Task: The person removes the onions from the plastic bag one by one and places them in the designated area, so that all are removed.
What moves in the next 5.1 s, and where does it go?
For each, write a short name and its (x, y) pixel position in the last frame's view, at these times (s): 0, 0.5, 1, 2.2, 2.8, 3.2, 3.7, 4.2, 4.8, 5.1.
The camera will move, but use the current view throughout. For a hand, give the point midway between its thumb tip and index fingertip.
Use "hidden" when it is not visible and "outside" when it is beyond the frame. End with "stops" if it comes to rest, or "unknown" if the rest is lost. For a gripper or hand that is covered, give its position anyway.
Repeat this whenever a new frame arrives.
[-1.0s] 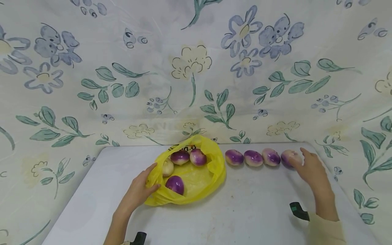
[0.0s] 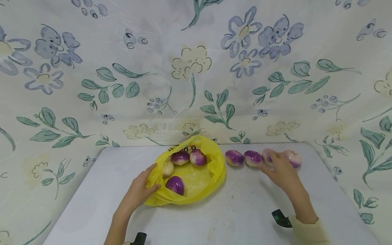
right hand: (252, 159) (233, 165) (211, 170) (182, 176) (169, 177) (163, 180) (160, 181) (162, 182) (165, 182) (166, 182)

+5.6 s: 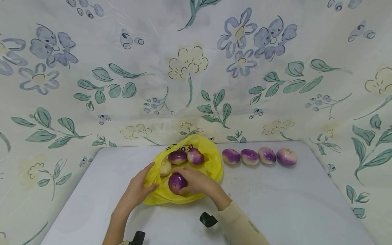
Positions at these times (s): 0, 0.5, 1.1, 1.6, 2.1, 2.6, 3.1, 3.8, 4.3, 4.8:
purple onion: (178, 183) (181, 181) (188, 177) (196, 174) (204, 172) (212, 171) (218, 170) (224, 169) (229, 167) (232, 168)
right hand: (166, 181) (169, 179) (176, 175) (184, 172) (192, 170) (200, 170) (207, 168) (212, 167) (216, 165) (220, 165)

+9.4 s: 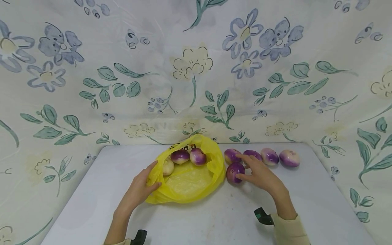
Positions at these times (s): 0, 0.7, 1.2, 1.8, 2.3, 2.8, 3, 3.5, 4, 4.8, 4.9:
right hand: (226, 165) (222, 167) (218, 168) (213, 170) (207, 172) (198, 169) (194, 168) (190, 165) (184, 162) (184, 155) (184, 154)

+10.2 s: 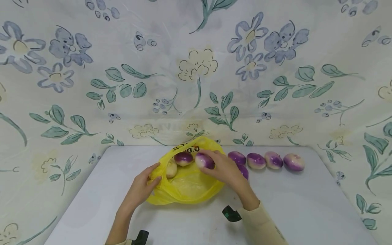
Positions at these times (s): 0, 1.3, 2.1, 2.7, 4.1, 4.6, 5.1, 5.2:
purple and white onion: (205, 161) (230, 166) (242, 165) (247, 165) (259, 168) (262, 174) (263, 177) (263, 177)
right hand: (190, 160) (214, 165) (228, 164) (233, 163) (245, 165) (246, 169) stops

